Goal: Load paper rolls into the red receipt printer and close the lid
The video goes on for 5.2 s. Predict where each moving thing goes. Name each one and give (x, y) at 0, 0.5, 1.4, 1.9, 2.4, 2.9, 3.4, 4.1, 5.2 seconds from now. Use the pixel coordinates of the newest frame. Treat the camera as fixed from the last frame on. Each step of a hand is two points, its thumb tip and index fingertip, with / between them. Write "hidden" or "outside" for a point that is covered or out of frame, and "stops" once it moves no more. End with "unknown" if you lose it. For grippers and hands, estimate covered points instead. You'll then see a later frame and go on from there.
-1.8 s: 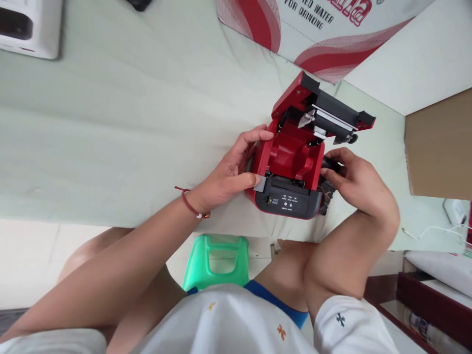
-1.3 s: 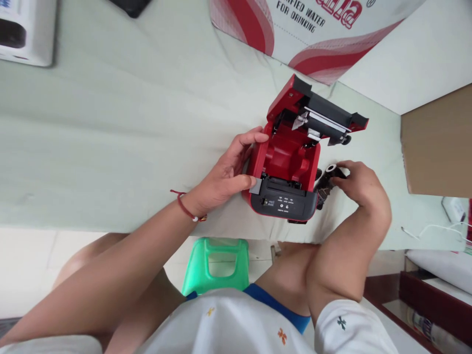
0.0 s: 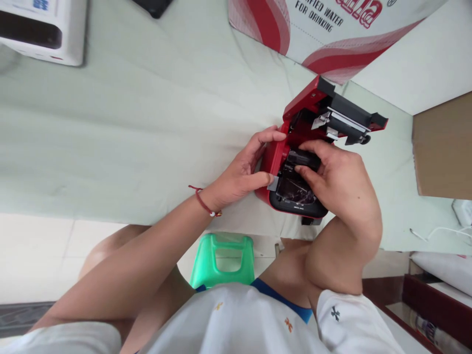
black marbled paper roll: (302, 160) (295, 162) (301, 193) (301, 193) (301, 193) (301, 193) (297, 161) (346, 184) hidden
dark paper roll with white core: (310, 221) (310, 221) (310, 221) (310, 221) (310, 221) (310, 221) (310, 221) (310, 221) (309, 168)
left hand: (279, 186)/(286, 140) (279, 186)/(286, 141) (283, 157)/(300, 142) (292, 191)/(295, 173) (283, 192)/(295, 111) (286, 186)/(292, 124) (280, 185)/(291, 138) (275, 190)/(278, 147) unknown
right hand: (303, 166)/(292, 151) (311, 179)/(297, 166) (340, 185)/(316, 173) (326, 186)/(305, 193) (321, 220)/(296, 213) (316, 173)/(299, 168) (301, 165)/(295, 154) (350, 181)/(349, 176) (326, 177)/(312, 160)

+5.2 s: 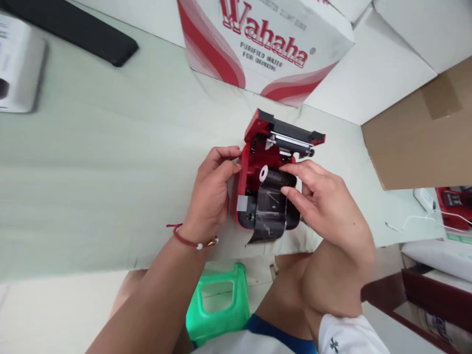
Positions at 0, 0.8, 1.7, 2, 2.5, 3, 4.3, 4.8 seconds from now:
black marbled paper roll: hidden (299, 184) (299, 184) (299, 184) (299, 184) (299, 184) (299, 184) (316, 184)
dark paper roll with white core: (274, 180) (276, 212) (276, 212) (276, 212) (276, 212) (276, 212) (326, 167) (274, 233)
right hand: (287, 185)/(273, 172) (268, 198)/(265, 172) (291, 190)/(277, 187) (293, 188)/(280, 186) (291, 232)/(265, 229) (279, 197)/(262, 198) (325, 175)/(328, 171) (319, 187)/(314, 180)

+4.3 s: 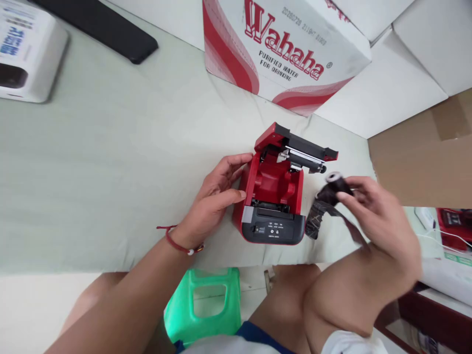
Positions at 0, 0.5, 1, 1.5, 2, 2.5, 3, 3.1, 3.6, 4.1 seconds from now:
black marbled paper roll: (318, 210) (323, 198) (361, 316) (280, 189) (270, 189) (274, 221) stops
dark paper roll with white core: (339, 186) (282, 248) stops
left hand: (250, 195)/(254, 159) (246, 188)/(251, 162) (247, 190)/(252, 163) (240, 192)/(245, 167) (240, 189)/(245, 166) (243, 172)/(244, 149) (238, 169)/(270, 176) (240, 167)/(270, 191) (265, 219)/(274, 191) (257, 210)/(251, 143)
right hand: (335, 192)/(337, 187) (323, 200)/(319, 193) (366, 325)/(325, 291) (283, 193)/(273, 173) (271, 193)/(262, 178) (284, 216)/(278, 190) (309, 209)/(296, 203) (305, 211)/(293, 208) (304, 200)/(295, 214) (292, 257)/(265, 247)

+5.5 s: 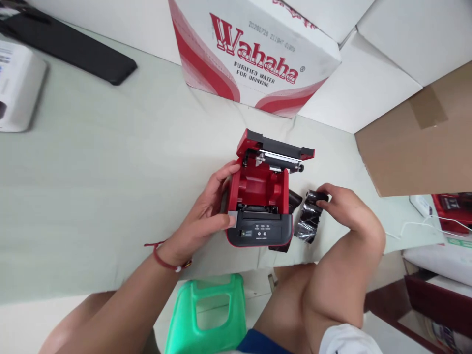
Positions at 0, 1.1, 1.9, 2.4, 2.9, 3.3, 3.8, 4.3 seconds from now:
black marbled paper roll: (316, 201) hidden (294, 204) (294, 204) (294, 204) (294, 204) (294, 204) hidden
dark paper roll with white core: (294, 203) (281, 221) (266, 231) (266, 231) (266, 231) (266, 231) (266, 231) (264, 191)
left hand: (239, 221)/(241, 167) (242, 222)/(243, 170) (242, 221)/(242, 166) (219, 199)/(238, 159) (241, 217)/(239, 161) (242, 220)/(225, 147) (242, 218)/(233, 160) (242, 219)/(239, 168)
right hand: (322, 199)/(317, 195) (289, 226)/(269, 214) (295, 177)/(284, 151) (282, 215)/(266, 206) (281, 207)/(271, 214) (276, 258)/(258, 258) (268, 249)/(249, 241) (267, 191)/(262, 184)

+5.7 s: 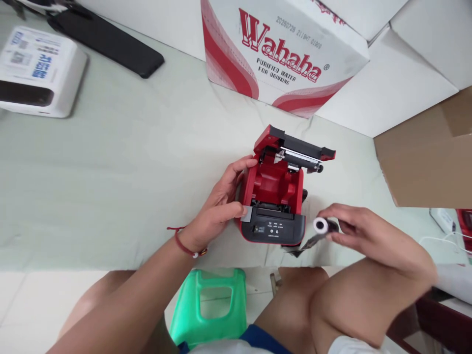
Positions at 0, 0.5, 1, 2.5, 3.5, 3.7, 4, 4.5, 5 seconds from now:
black marbled paper roll: (326, 226) (279, 188) (277, 180) (262, 230) (262, 230) (262, 230) (262, 230) (262, 230) (272, 190)
left hand: (250, 213)/(257, 164) (251, 215)/(259, 166) (253, 214)/(261, 168) (273, 231)/(257, 166) (269, 236)/(271, 184) (267, 238)/(264, 175) (258, 217)/(244, 151) (253, 219)/(244, 154) (255, 221)/(253, 166)
right hand: (326, 230)/(314, 227) (284, 194)/(274, 177) (278, 181)/(277, 169) (320, 174)/(329, 132) (292, 207)/(284, 216) (292, 203)/(286, 211) (282, 237)/(265, 228) (274, 224)/(256, 221) (277, 190)/(272, 184)

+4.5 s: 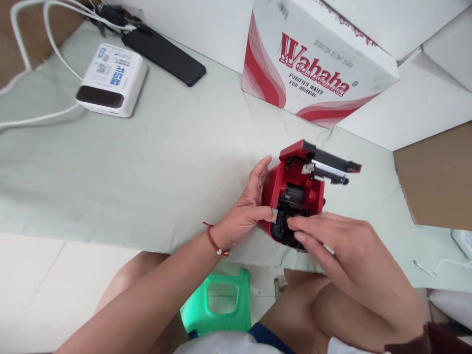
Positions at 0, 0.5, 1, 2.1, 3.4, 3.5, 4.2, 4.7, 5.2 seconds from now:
black marbled paper roll: (294, 194) (294, 194) (352, 210) hidden hidden hidden (334, 212) hidden hidden
dark paper roll with white core: (306, 250) (306, 250) (306, 250) (306, 195) (307, 231) (307, 231) (307, 231) (307, 231) (298, 195)
left hand: (277, 219)/(272, 159) (279, 221)/(278, 170) (277, 218)/(277, 171) (267, 190)/(268, 178) (284, 190)/(282, 163) (286, 195)/(284, 164) (287, 217)/(287, 157) (283, 214)/(287, 168) (249, 201)/(250, 196)
right hand: (301, 225)/(283, 221) (297, 195)/(292, 189) (348, 213)/(347, 208) (309, 202)/(299, 187) (326, 220)/(305, 209) (325, 219)/(303, 209) (321, 250)/(293, 241) (306, 200)/(292, 194) (301, 195)/(296, 186)

